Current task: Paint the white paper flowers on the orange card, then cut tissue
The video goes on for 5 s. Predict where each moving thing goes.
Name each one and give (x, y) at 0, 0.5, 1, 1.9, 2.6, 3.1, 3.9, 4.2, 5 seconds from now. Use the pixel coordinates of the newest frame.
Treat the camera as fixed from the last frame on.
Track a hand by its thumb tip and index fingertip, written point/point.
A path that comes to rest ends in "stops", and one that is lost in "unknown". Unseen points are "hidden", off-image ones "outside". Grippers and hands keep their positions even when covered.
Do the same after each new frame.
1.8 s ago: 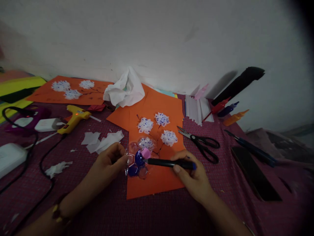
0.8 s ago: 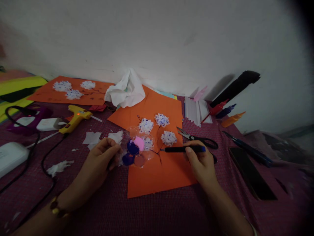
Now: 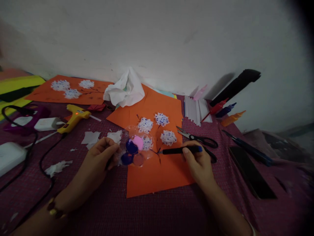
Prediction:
black pen with blue end: (181, 150) (177, 146) (177, 146) (176, 146) (177, 146) (176, 146) (179, 150) (180, 150) (177, 155)
right hand: (184, 148)/(182, 148) (180, 149)/(176, 144) (180, 147)/(177, 144) (179, 148)/(176, 145) (181, 147)/(177, 144) (180, 148)/(176, 145) (183, 146)/(179, 148) (184, 146)/(181, 149) (180, 150)/(179, 152)

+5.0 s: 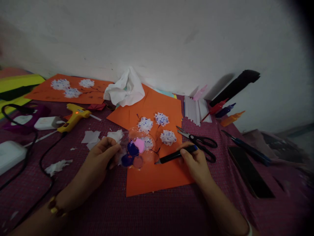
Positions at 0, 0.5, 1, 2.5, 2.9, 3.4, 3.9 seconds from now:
clear plastic paint palette with blue and pink paint: (135, 151) (136, 151) (136, 152) (137, 158) (134, 153) (121, 145) (130, 156)
black pen with blue end: (177, 155) (176, 155) (176, 154) (173, 155) (181, 152) (215, 136) (224, 141)
right hand: (180, 150)/(179, 152) (179, 149)/(179, 152) (179, 149)/(178, 151) (176, 149)/(174, 152) (188, 144)/(184, 146) (223, 138)/(224, 135) (232, 137)/(225, 139)

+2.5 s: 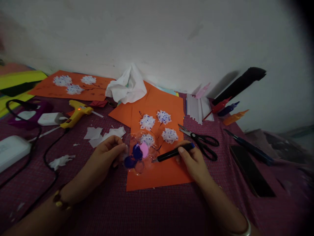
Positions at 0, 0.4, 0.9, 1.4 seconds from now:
clear plastic paint palette with blue and pink paint: (139, 155) (136, 149) (122, 141) (131, 152)
black pen with blue end: (175, 152) (182, 149) (218, 134) (227, 138)
left hand: (128, 145)/(122, 149) (123, 141)/(116, 145) (121, 140)/(116, 144) (124, 139)/(117, 141)
right hand: (178, 146)/(176, 149) (189, 141)/(186, 143) (226, 135)/(227, 133) (235, 135)/(228, 137)

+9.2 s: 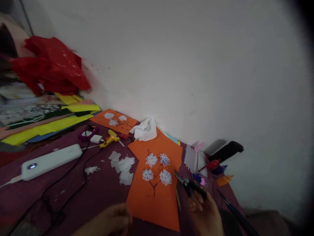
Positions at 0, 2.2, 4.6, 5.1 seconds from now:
black pen with blue end: (194, 187) (181, 187) (211, 180) (187, 159)
right hand: (205, 193)/(202, 196) (192, 187)/(187, 188) (216, 185)/(215, 184) (192, 159)/(190, 159)

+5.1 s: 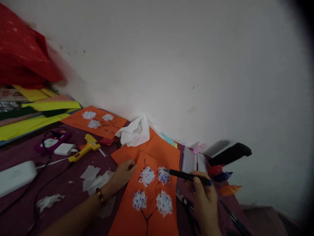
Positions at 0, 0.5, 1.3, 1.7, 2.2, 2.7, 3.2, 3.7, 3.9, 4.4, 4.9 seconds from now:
black pen with blue end: (187, 176) (159, 157) (156, 158) (155, 158) (156, 160) (156, 162) (156, 158) (156, 159) stops
right hand: (194, 178)/(192, 176) (163, 157)/(162, 157) (159, 157)/(158, 158) (158, 158)/(157, 158) (159, 159)/(158, 160) (158, 160)/(158, 162) (159, 159)/(159, 157) (159, 159)/(158, 160) stops

